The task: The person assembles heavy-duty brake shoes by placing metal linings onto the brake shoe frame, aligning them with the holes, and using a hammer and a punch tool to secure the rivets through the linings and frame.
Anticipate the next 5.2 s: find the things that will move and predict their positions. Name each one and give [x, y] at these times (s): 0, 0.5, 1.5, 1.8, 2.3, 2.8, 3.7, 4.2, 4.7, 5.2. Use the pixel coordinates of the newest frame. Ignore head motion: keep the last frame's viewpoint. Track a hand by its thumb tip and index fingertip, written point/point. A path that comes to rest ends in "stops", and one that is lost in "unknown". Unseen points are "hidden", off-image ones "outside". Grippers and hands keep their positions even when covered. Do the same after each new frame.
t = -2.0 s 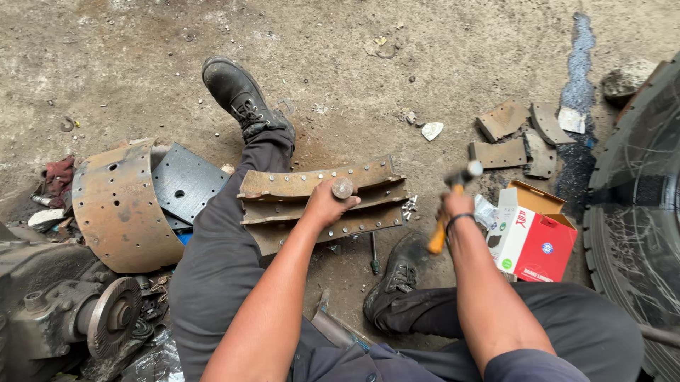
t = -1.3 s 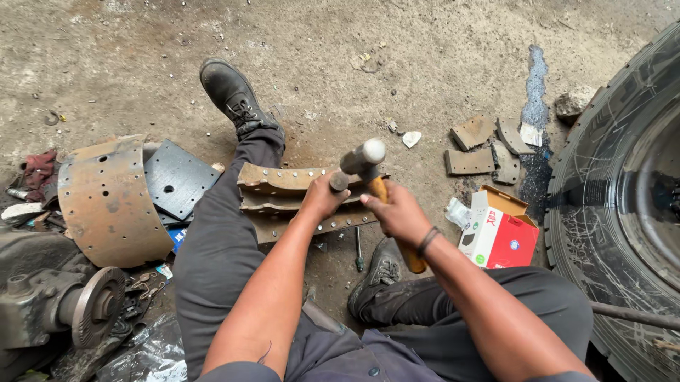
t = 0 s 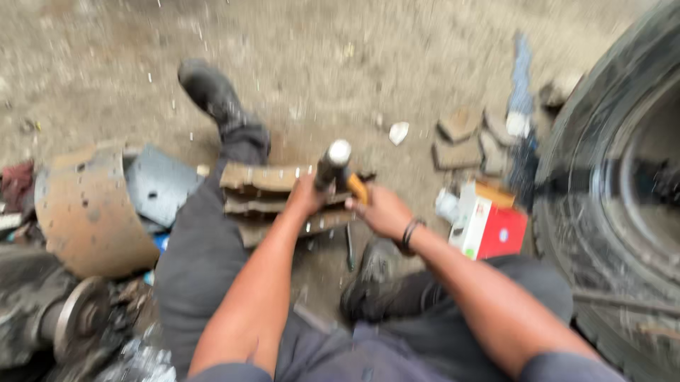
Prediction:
brake shoe with riveted linings: [292, 202] [292, 202] [292, 202] [292, 202] [297, 197] [302, 199] [260, 211] [266, 208] [266, 209] [272, 209]
hammer with orange handle: [356, 188] [582, 64] [418, 210] [412, 215] stops
steel punch: [321, 183] [328, 176] [356, 227] [359, 257] [338, 260] [318, 262] stops
left hand: [334, 189]/[327, 175] [337, 186]/[330, 170] [353, 247]/[348, 238] [353, 270]/[350, 263] [355, 232]/[345, 222] [238, 166]/[243, 163] [187, 174]/[192, 180] [198, 171]/[205, 182] [200, 173]/[207, 181] [210, 156]/[216, 167]
right hand: [346, 195]/[360, 196] [386, 158]/[394, 150] [414, 217]/[425, 217] [390, 187]/[396, 190] [364, 173]/[372, 178] [373, 173]/[375, 176] [327, 192]/[335, 211] [323, 187]/[319, 192] [323, 192]/[317, 197] [323, 190]/[327, 198]

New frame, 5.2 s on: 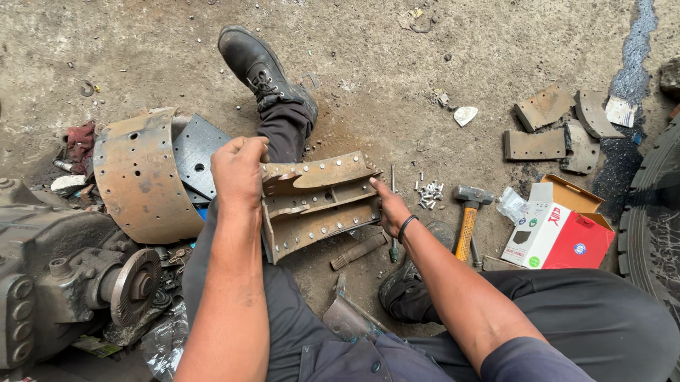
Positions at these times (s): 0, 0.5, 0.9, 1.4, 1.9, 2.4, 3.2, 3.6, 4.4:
hammer with orange handle: [467, 219] [467, 219] [463, 212] [460, 202] [542, 116] [445, 201] [430, 206] outside [620, 194]
steel punch: [359, 250] [363, 244] [366, 239] [380, 242] [389, 187] [364, 168] [376, 169] [386, 171] [384, 178]
left hand: [258, 142]/[263, 154] [404, 255]/[402, 245] [359, 257]/[357, 251] [370, 251]/[371, 238] [402, 198]/[399, 176] [377, 178]/[372, 159] [385, 180]/[383, 157] [392, 184]/[385, 161] [390, 188]/[384, 165]
right hand: [371, 179]/[374, 184] [422, 189]/[447, 189] [455, 219]/[469, 221] [451, 198]/[457, 210] [472, 113]/[478, 118] [411, 194]/[421, 192] [397, 200]/[412, 201] [477, 176]/[489, 165] [440, 199]/[451, 192]

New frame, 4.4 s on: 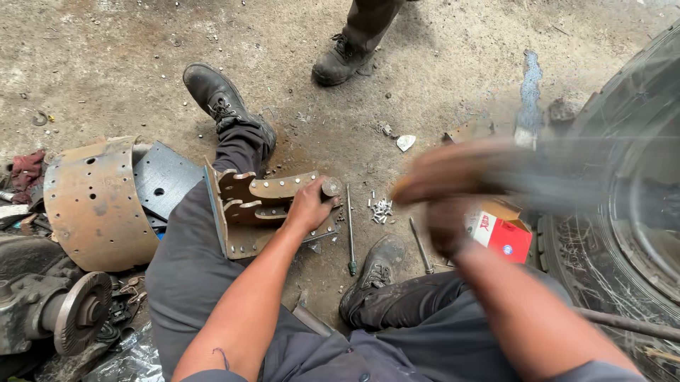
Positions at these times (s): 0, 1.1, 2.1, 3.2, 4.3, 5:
brake shoe with riveted linings: [269, 211] [269, 211] [269, 211] [284, 135] [306, 118] [302, 102]
hammer with orange handle: [499, 170] [383, 185] [420, 225] stops
steel punch: [330, 189] [316, 180] [324, 274] [306, 271] stops
left hand: [336, 198]/[330, 179] [328, 191]/[316, 172] [330, 279]/[328, 273] [205, 42]/[213, 51] [298, 113]/[276, 103] [290, 77]/[263, 47]
right hand: [376, 197]/[385, 191] [376, 206]/[386, 204] [332, 236]/[335, 234] [357, 144]/[356, 152] [343, 136]/[330, 150] [367, 89]/[337, 104]

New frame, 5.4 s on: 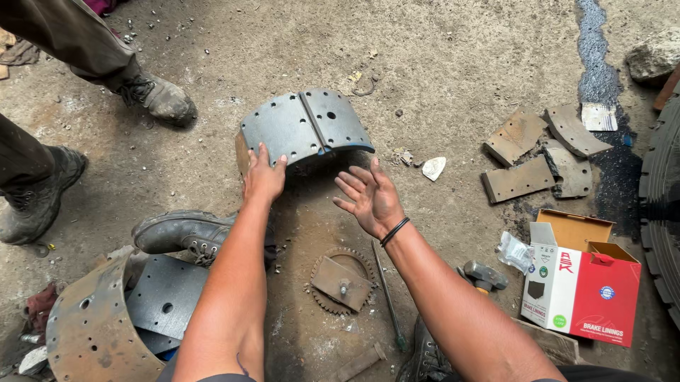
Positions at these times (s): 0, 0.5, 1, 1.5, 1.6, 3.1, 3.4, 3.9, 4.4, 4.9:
brake shoe with riveted linings: [305, 133] [241, 58] stops
bare rusty brake shoe frame: [93, 326] [93, 326] [93, 326] [93, 326] [93, 326] [93, 326] [103, 336] [139, 308] [148, 304] [167, 249]
toothed gear riveting anvil: [342, 282] [342, 282] [354, 286] [330, 297] [332, 303] [336, 263] [327, 265] [335, 263] stops
small crumpled plastic wrapper: hidden hidden hidden [236, 261] [241, 265] [241, 204] stops
left hand: [285, 157]/[258, 139] [321, 212]/[302, 197] [353, 344]/[341, 326] outside/[202, 376] outside/[184, 371] [46, 351]/[29, 330] [90, 352]/[55, 349] [90, 316]/[88, 332] [88, 311]/[95, 317] [73, 270]/[86, 274]
right hand: [378, 158]/[352, 169] [379, 237]/[381, 243] [369, 279]/[381, 268] [333, 313]/[346, 294] [328, 313]/[340, 293] [337, 298]/[350, 287] [326, 305]/[340, 302] [332, 319]/[347, 317] [312, 327]/[325, 325] [191, 272]/[214, 262]

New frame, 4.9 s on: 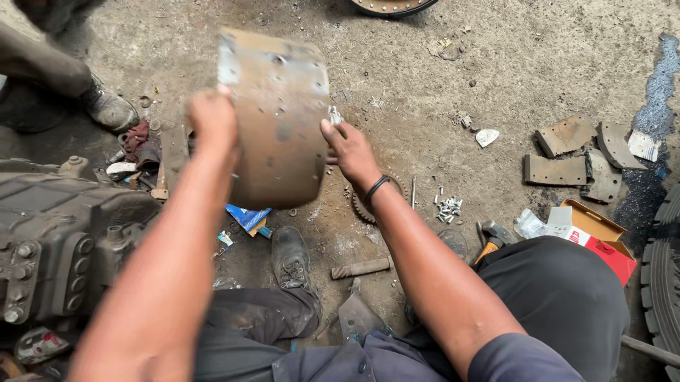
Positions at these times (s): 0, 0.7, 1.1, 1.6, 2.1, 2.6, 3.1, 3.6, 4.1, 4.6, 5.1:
bare rusty brake shoe frame: [273, 122] [329, 194] stops
grey brake lining with centre hole: [251, 154] [251, 154] [251, 154] [247, 153] [256, 143] stops
grey brake lining without centre hole: [226, 168] [226, 168] [226, 168] [226, 168] [225, 151] [227, 152] [243, 228] [338, 307] [350, 279] [328, 219] [327, 213]
left hand: [225, 97]/[232, 105] [297, 189]/[299, 198] [281, 183]/[281, 191] [248, 172]/[240, 180] [238, 186]/[232, 194] [230, 182]/[226, 191] [214, 183]/[187, 184] [272, 175]/[283, 187] [327, 229]/[319, 229] [318, 211]/[294, 209] [315, 210]/[300, 211]
right hand: [327, 128]/[327, 136] [356, 197]/[365, 194] [345, 226]/[352, 191] [350, 219]/[354, 189] [352, 215]/[353, 187] [351, 215]/[352, 187] [306, 228]/[315, 183] [370, 178]/[369, 164] [370, 225]/[377, 209] [359, 212]/[365, 193] [363, 207]/[361, 190]

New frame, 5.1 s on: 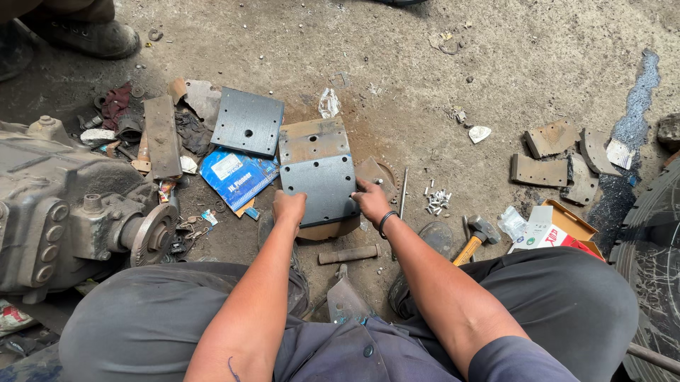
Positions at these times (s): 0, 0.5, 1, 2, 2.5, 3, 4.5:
grey brake lining without centre hole: [320, 190] [320, 188] [327, 187] [326, 182] [326, 183] [329, 186] [331, 182]
handful of silver rivets: [437, 199] [437, 199] [437, 199] [431, 198] [447, 200] [414, 179] [331, 194]
left hand: [303, 195]/[287, 195] [298, 198]/[291, 195] [313, 197]/[292, 196] [311, 201]/[292, 198] [311, 197]/[291, 196] [314, 195]/[295, 195] [307, 192]/[299, 186]
right hand: [352, 196]/[350, 178] [357, 195]/[352, 178] [368, 185]/[372, 178] [428, 201]/[438, 195] [450, 193]/[450, 191] [415, 170]/[416, 172] [327, 184]/[326, 184]

